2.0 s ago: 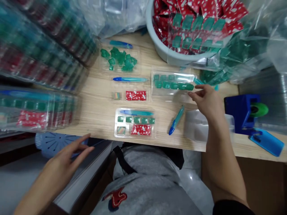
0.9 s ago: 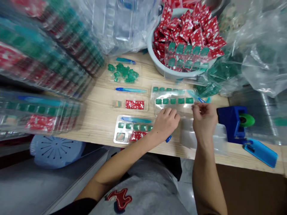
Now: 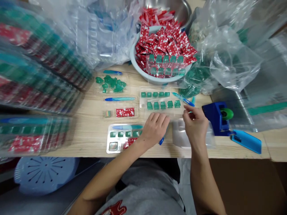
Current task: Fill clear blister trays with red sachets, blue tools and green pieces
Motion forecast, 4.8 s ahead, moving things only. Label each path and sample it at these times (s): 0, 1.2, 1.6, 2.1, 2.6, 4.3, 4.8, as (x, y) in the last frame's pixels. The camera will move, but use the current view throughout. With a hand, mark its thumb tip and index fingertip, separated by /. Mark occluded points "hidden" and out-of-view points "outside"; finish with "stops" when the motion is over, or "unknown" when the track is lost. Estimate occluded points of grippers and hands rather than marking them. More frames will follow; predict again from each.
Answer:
clear insert with five green pieces: (164, 106) (119, 104) (121, 104) (122, 104) (114, 105) outside outside
blister tray with blue tool and red sachet: (120, 108) (120, 108) (120, 108) (121, 109) (112, 110) outside outside
left hand: (167, 119)/(168, 119) (92, 109)/(87, 100) (101, 109)/(101, 105) (104, 107)/(104, 105) (87, 116)/(85, 105) unknown
right hand: (186, 110)/(183, 107) (136, 105)/(137, 96) (136, 105)/(133, 101) (137, 103)/(135, 99) (134, 110)/(132, 97) outside (12, 14)/outside

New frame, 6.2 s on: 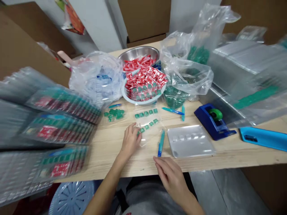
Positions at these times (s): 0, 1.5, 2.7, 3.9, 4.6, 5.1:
second clear insert with green pieces: (149, 128) (152, 120) stops
clear blister tray: hidden hidden (123, 125) (87, 158) (120, 149) (115, 155)
clear blister tray: hidden hidden (132, 121) (166, 123) (153, 124) (133, 142)
left hand: (139, 132)/(141, 129) (101, 101)/(102, 98) (121, 144)/(123, 143) (78, 123)/(85, 135) (130, 153)/(127, 139) (119, 151)/(117, 143)
right hand: (160, 164)/(153, 159) (156, 149)/(153, 137) (123, 142)/(127, 123) (169, 137)/(171, 127) (160, 141)/(159, 130) (134, 152)/(129, 140)

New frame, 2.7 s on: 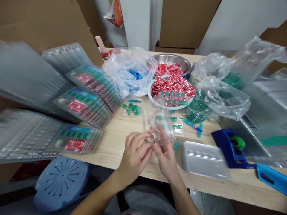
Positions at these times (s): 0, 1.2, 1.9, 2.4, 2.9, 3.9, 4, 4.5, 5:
clear blister tray: (157, 127) (115, 146) (133, 146) (131, 151) (129, 157) (137, 162) (137, 159) stops
clear blister tray: (158, 124) (188, 137) (173, 133) (153, 144) (135, 132) (136, 138) (137, 132) stops
left hand: (148, 144)/(151, 144) (115, 110)/(115, 124) (142, 154)/(140, 138) (141, 150)/(144, 141) (118, 126)/(123, 118) (132, 138)/(130, 128) (129, 138)/(129, 129) (166, 85)/(165, 86) (169, 78)/(169, 76)
right hand: (155, 143)/(155, 125) (194, 152)/(196, 142) (184, 153)/(184, 142) (166, 157)/(159, 142) (150, 127)/(152, 119) (146, 137)/(143, 133) (156, 131)/(153, 126) (174, 138)/(167, 133) (182, 147)/(175, 143)

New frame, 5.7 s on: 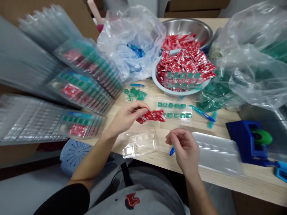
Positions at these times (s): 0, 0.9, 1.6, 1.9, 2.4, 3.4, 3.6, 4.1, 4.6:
red sachet: (144, 117) (143, 124) (144, 118) (145, 121) (140, 120) stops
red sachet: (157, 116) (144, 147) stops
blue and teal pen tool: (173, 149) (173, 149) (173, 149) (173, 149) (173, 149) (140, 114) (138, 108) stops
blue and teal pen tool: (202, 113) (202, 113) (202, 113) (202, 113) (202, 114) (216, 137) (205, 139) (144, 139) (137, 131)
left hand: (150, 108)/(148, 111) (142, 121)/(143, 118) (142, 115)/(143, 115) (142, 119)/(144, 117) (136, 119)/(138, 117) (133, 118)/(137, 115) (130, 108)/(133, 107) (119, 123)/(124, 121) (125, 140)/(128, 135)
right hand: (171, 132)/(171, 134) (149, 147)/(143, 142) (144, 155)/(141, 149) (142, 156)/(139, 148) (211, 122)/(207, 122) (215, 139)/(219, 134) (206, 142)/(213, 139) (143, 139)/(140, 135) (134, 138)/(131, 135)

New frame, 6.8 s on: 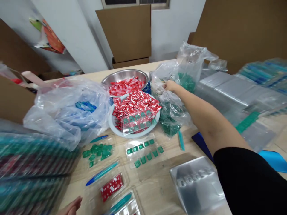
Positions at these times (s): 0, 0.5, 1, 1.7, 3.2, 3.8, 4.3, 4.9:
small beige and green packet: hidden (164, 78) (118, 208) outside outside outside outside outside
small beige and green packet: hidden (165, 84) outside outside outside outside outside (134, 200)

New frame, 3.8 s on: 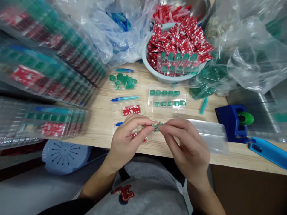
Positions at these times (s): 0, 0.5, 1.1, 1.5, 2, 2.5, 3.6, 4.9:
small beige and green packet: (155, 125) (154, 126) (114, 123) (118, 141) (119, 141) (117, 141) hidden (118, 139)
small beige and green packet: (158, 128) (157, 129) (155, 123) (157, 121) hidden hidden hidden hidden
left hand: (151, 128)/(156, 125) (150, 129)/(153, 126) (116, 127)/(113, 122) (116, 144)/(116, 141) (117, 141)/(115, 139) (114, 143)/(117, 139) (126, 116)/(126, 118) (112, 112)/(113, 114)
right hand: (164, 133)/(156, 128) (162, 132)/(157, 127) (160, 124)/(158, 123) (156, 121)/(156, 119) (156, 122)/(155, 121) (157, 123)/(156, 124) (162, 90)/(163, 87) unknown

